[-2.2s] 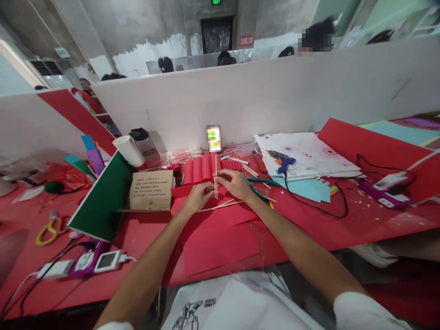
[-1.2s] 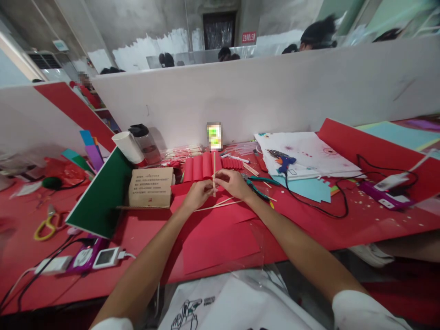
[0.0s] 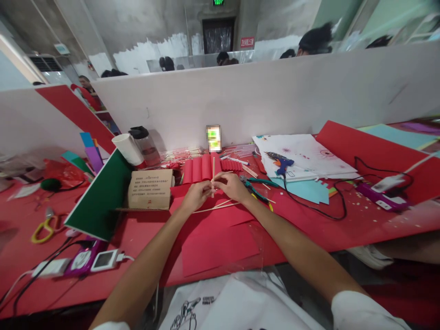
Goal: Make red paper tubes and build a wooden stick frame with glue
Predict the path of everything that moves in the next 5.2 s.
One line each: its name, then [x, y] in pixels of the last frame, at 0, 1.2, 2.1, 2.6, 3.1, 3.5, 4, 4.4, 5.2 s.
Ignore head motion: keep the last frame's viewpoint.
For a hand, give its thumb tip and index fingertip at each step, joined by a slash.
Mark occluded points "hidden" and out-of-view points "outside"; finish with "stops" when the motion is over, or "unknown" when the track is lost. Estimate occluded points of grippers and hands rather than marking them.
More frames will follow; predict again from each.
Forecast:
wooden stick frame: [213, 179] [212, 178] [211, 177] [211, 177] [210, 177] [209, 177] [209, 176] [200, 175] [205, 177]
short wooden stick: [250, 171] [250, 171] [250, 171] [250, 171] [250, 171] [248, 170] [248, 168] [249, 163] [246, 161]
left hand: [215, 190]/[214, 193] [214, 191]/[214, 194] [212, 190]/[214, 185] [211, 190]/[213, 187] [211, 190]/[213, 187] [213, 189]/[211, 190] [214, 188]/[212, 190] [206, 182]/[203, 182] [209, 188]/[207, 189]
right hand: [212, 182]/[211, 183] [211, 184]/[210, 185] [211, 185]/[209, 185] [211, 185]/[209, 185] [211, 185]/[210, 185] [248, 166]/[246, 166] [251, 170]/[250, 167] [253, 166]/[254, 164] [245, 161]/[244, 161]

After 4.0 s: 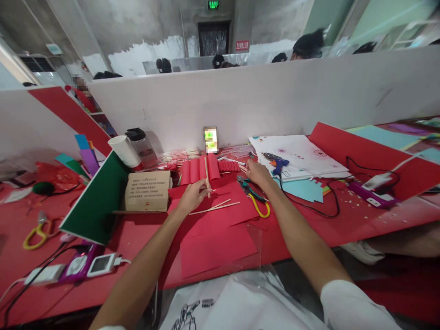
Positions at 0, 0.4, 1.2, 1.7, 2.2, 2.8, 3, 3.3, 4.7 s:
wooden stick frame: [207, 178] [198, 177] [203, 178] [203, 178] [201, 176] [203, 179] [203, 179] [202, 178] [204, 182]
short wooden stick: [245, 170] [246, 164] [243, 163] [245, 170] [246, 173] [226, 178] [216, 187] [213, 189] [219, 174]
left hand: [212, 190]/[210, 192] [204, 184]/[201, 184] [208, 190]/[205, 191] [208, 189]/[206, 191] [206, 188]/[204, 189] [212, 188]/[207, 187] [212, 187]/[208, 186] [211, 186]/[206, 186] [214, 193]/[208, 192]
right hand: [248, 171]/[247, 168] [250, 167]/[251, 165] [242, 162]/[241, 162] [242, 168]/[246, 171] [242, 174]/[249, 172] [219, 179]/[225, 183] [209, 194]/[212, 190] [208, 196]/[211, 190] [216, 173]/[213, 170]

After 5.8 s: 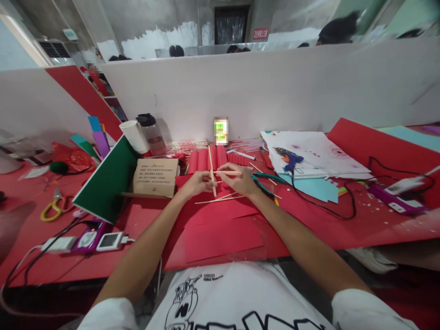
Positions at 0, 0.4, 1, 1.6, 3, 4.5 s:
short wooden stick: [225, 172] [225, 172] [224, 172] [224, 172] [224, 173] [229, 188]
left hand: [221, 185]/[219, 180] [221, 185]/[219, 180] [222, 186]/[219, 180] [221, 186]/[219, 180] [221, 186]/[219, 180] [213, 181]/[206, 179]
right hand: [219, 173]/[218, 174] [219, 174]/[220, 175] [218, 174]/[219, 175] [218, 174]/[218, 175] [217, 174]/[217, 175] [229, 201]/[231, 196]

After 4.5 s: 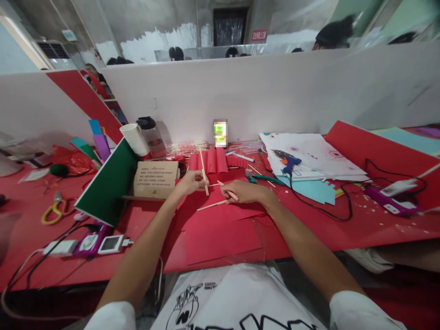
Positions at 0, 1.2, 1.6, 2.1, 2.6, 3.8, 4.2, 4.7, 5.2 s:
long thin wooden stick: [220, 204] [244, 184] [253, 188] [252, 182] [260, 178] [244, 175] [245, 175] [240, 191] [252, 164]
short wooden stick: [228, 191] [254, 174] [259, 175] [262, 170] [256, 165] [244, 169] [244, 175] [237, 185] [252, 173]
short wooden stick: hidden [250, 189] [242, 189] [243, 180] [241, 183] [237, 192] [240, 189] [238, 196] [238, 187]
right hand: [228, 203]/[230, 199] [248, 187]/[250, 183] [255, 191]/[258, 188] [253, 183]/[259, 179] [259, 177]/[257, 175] [236, 186]/[244, 171] [241, 189]/[245, 175] [238, 202]/[236, 191] [241, 183]/[240, 178]

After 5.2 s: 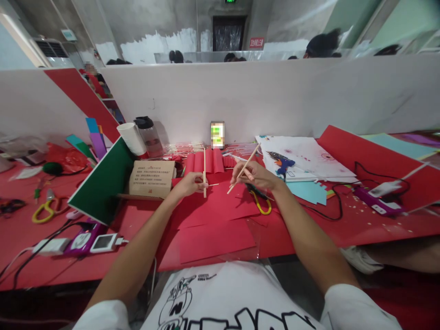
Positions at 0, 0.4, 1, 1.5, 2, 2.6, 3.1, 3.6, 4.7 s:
wooden stick frame: [204, 173] [205, 173] [213, 173] [214, 177] [215, 182] [216, 181] [216, 181] [214, 177] [212, 175]
long thin wooden stick: [246, 164] [233, 157] [229, 161] [225, 164] [229, 172] [230, 172] [230, 173] [236, 169] [239, 179]
short wooden stick: [246, 172] [238, 168] [227, 170] [232, 164] [242, 157] [240, 160] [241, 158] [248, 153] [246, 169]
short wooden stick: [233, 186] [235, 180] [224, 181] [225, 175] [233, 167] [233, 168] [233, 167] hidden hidden
left hand: [211, 186]/[207, 185] [211, 186]/[206, 185] [222, 187]/[217, 185] [222, 190]/[216, 188] [220, 195]/[216, 193] [220, 194]/[216, 193] [219, 196]/[216, 194] [221, 192]/[215, 190] [220, 192]/[215, 186]
right hand: [236, 182]/[235, 177] [232, 171]/[235, 168] [223, 173]/[226, 169] [225, 166]/[234, 163] [236, 157]/[246, 153] [234, 157]/[241, 154] [234, 155]/[240, 154] [246, 151]/[249, 151] [218, 179]/[214, 181]

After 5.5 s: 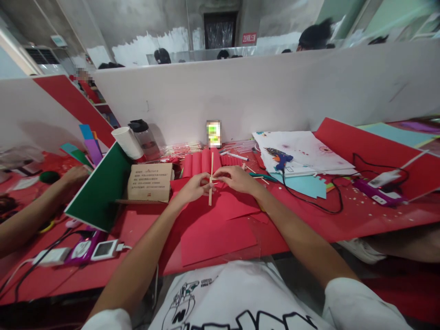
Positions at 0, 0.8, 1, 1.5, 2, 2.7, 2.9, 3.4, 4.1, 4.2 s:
long thin wooden stick: [237, 177] [239, 176] [239, 176] [240, 164] [240, 157] [234, 171] [236, 172] [238, 175] stops
left hand: [218, 185]/[214, 183] [219, 182]/[213, 184] [220, 183]/[213, 184] [217, 179]/[212, 182] [213, 175]/[212, 177] [209, 177]/[206, 182] [212, 179]/[210, 182] [217, 178]/[214, 178] stops
right hand: [218, 178]/[211, 180] [218, 178]/[212, 180] [218, 178]/[212, 179] [234, 154]/[229, 153] [258, 145]/[258, 140] [237, 158]/[234, 157] [219, 177]/[214, 178] stops

